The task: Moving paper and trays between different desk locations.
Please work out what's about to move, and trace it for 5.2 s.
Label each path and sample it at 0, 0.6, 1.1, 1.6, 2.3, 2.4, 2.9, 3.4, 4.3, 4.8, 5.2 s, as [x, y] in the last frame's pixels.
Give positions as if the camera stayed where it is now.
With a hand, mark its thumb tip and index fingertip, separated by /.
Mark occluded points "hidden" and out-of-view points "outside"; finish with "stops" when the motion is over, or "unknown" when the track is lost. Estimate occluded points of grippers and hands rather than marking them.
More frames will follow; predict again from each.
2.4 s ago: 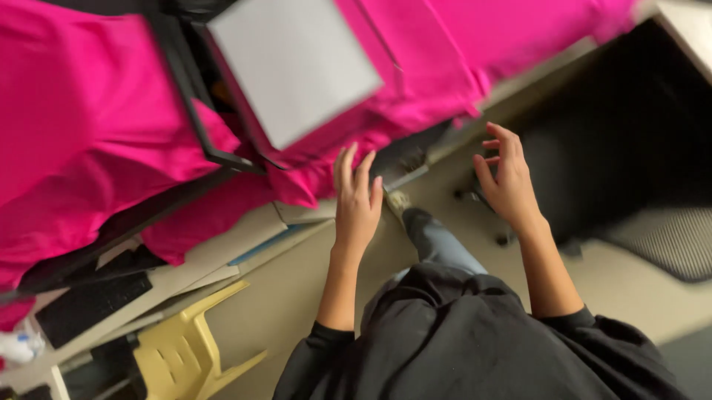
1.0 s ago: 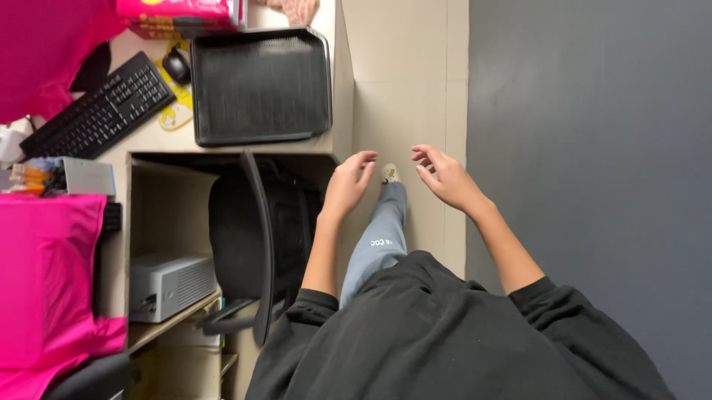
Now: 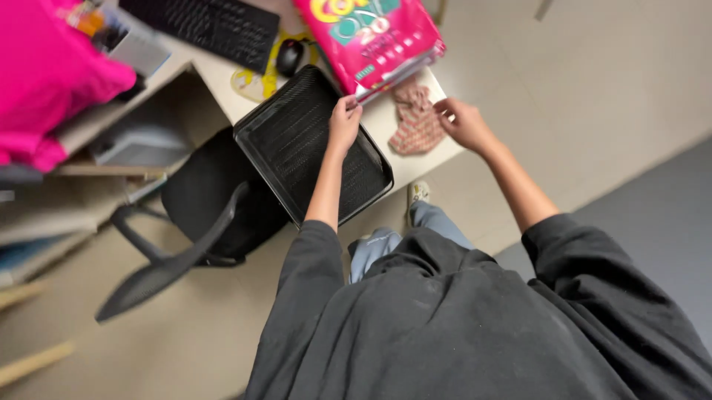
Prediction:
pink Copy One paper pack marked SHORT: [365, 28] [397, 10] [394, 34] [411, 116] [363, 226] [355, 229] [335, 234] [280, 253] [30, 180] outside outside
left hand: [359, 106]/[353, 97] [373, 68]/[367, 80] [383, 94]/[389, 102] [402, 171]/[409, 176] [358, 273]/[369, 270] [352, 272]/[362, 266] [335, 268]/[343, 263] [286, 278]/[287, 269] [58, 211]/[73, 206] outside/[12, 116] outside/[16, 99]
right hand: [440, 116]/[436, 105] [443, 24]/[456, 10] [451, 54]/[460, 42] [463, 110]/[453, 113] [417, 219]/[412, 202] [407, 225]/[403, 211] [381, 229]/[390, 218] [342, 233]/[344, 221] [92, 161]/[101, 152] [21, 65]/[29, 64] [19, 50]/[37, 50]

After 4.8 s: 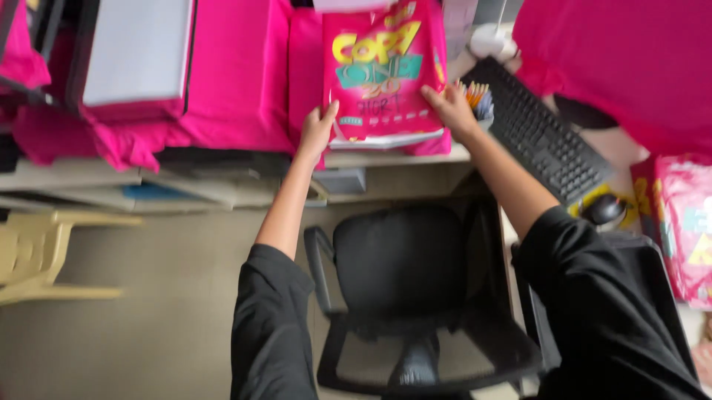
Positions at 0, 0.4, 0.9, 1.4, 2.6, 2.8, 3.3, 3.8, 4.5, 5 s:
pink Copy One paper pack marked SHORT: [383, 73] [371, 55] [373, 66] [485, 211] stops
long pink Copy One paper pack: [681, 228] [681, 228] [681, 228] [681, 228] [681, 228] [639, 278] [641, 277] [632, 265] [622, 261] [619, 265]
left hand: [336, 103]/[336, 113] [331, 84]/[329, 96] [334, 105]/[323, 111] [363, 190]/[356, 173] [555, 318]/[552, 315] [551, 311]/[552, 310] [552, 298]/[554, 299] [550, 293]/[553, 295] [548, 296]/[551, 298] [542, 311]/[539, 307]
right hand: [423, 89]/[419, 89] [412, 72]/[414, 79] [409, 87]/[420, 96] [430, 182]/[445, 146] [641, 340]/[629, 324] [641, 332]/[628, 323] [638, 322]/[631, 311] [626, 306]/[618, 304] [620, 298]/[613, 297] [635, 312]/[622, 298]

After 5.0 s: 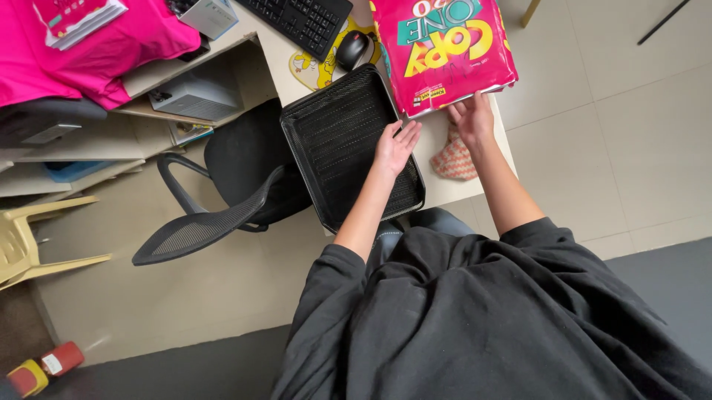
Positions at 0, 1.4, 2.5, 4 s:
long pink Copy One paper pack: [442, 42] [421, 75] stops
stack of white paper sheets: hidden [461, 129] [465, 125] [322, 156]
left hand: [398, 123]/[402, 120] [418, 138]/[420, 133] [413, 135]/[399, 132] [307, 193]/[298, 182]
right hand: [480, 88]/[472, 78] [496, 163]/[466, 157] [478, 146]/[477, 135] [370, 159]/[370, 138]

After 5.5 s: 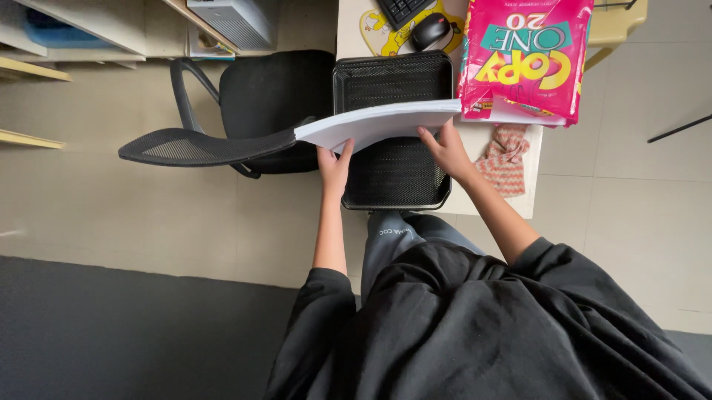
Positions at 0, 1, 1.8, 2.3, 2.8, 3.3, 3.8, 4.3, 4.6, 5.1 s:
stack of white paper sheets: [380, 123] [405, 140] [420, 157] [422, 164] [429, 153] [437, 128] [432, 127] stops
left hand: [350, 140]/[336, 126] [374, 150]/[359, 137] [386, 145]/[368, 130] [392, 120]/[387, 107] [381, 149]/[376, 134] [389, 124]/[383, 116] [390, 120]/[385, 110] [389, 120]/[384, 109] [391, 121]/[388, 108] [394, 122]/[393, 108]
right hand: [419, 129]/[428, 112] [441, 138]/[447, 144] [426, 116]/[427, 81] [425, 123]/[432, 90] [468, 141]/[477, 124] [472, 141]/[480, 128] [470, 128]/[467, 121] [473, 121]/[482, 120] [476, 118]/[485, 119] [487, 109]/[498, 105]

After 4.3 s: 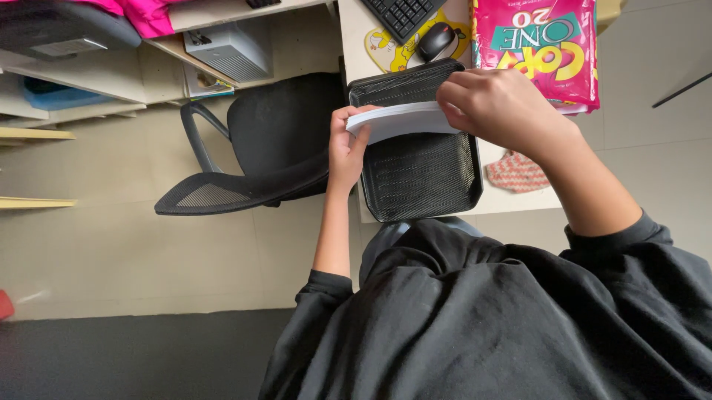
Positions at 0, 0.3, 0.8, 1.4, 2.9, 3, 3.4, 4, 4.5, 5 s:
stack of white paper sheets: [405, 119] [404, 120] [408, 119] [417, 111] [399, 129] [407, 133] [400, 122] [403, 122] [419, 96] [417, 111]
left hand: [368, 124]/[362, 115] [371, 124]/[365, 113] [374, 125]/[370, 112] [389, 122]/[384, 118] [370, 111]/[361, 107] [369, 111]/[361, 105] [346, 114]/[361, 114] [373, 128]/[372, 119] [369, 121]/[371, 117] [378, 127]/[366, 117]
right hand: [446, 108]/[455, 105] [449, 103]/[458, 103] [456, 92]/[466, 87] [489, 71]/[482, 63] unknown

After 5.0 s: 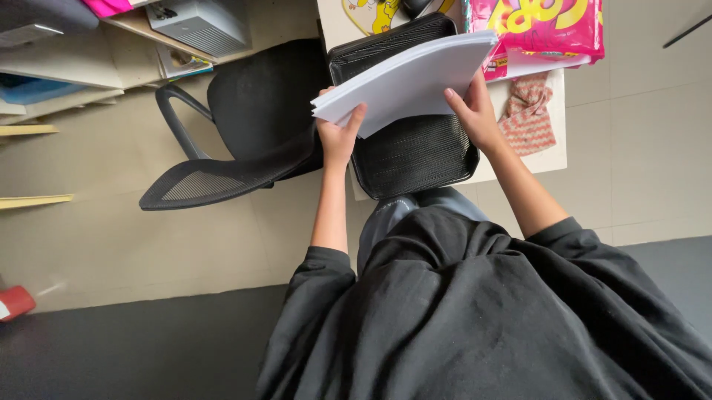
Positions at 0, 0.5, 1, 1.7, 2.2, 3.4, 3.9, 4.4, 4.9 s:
stack of white paper sheets: [403, 84] [408, 98] [401, 105] [401, 105] [396, 93] [402, 103] [397, 102] [398, 102] [403, 73]
left hand: [363, 106]/[349, 96] [356, 118]/[336, 99] [334, 108]/[339, 114] [336, 120]/[329, 105] [362, 113]/[352, 103] [369, 113]/[362, 102] [368, 119]/[362, 102] [367, 113]/[359, 102] [372, 103]/[364, 96]
right hand: [446, 94]/[460, 58] [454, 91]/[474, 54] [468, 65]/[466, 69] [440, 106]/[439, 97] [429, 96]/[430, 87] [473, 87]/[467, 64] [483, 71]/[462, 63] [430, 106]/[426, 91] [431, 90]/[436, 78]

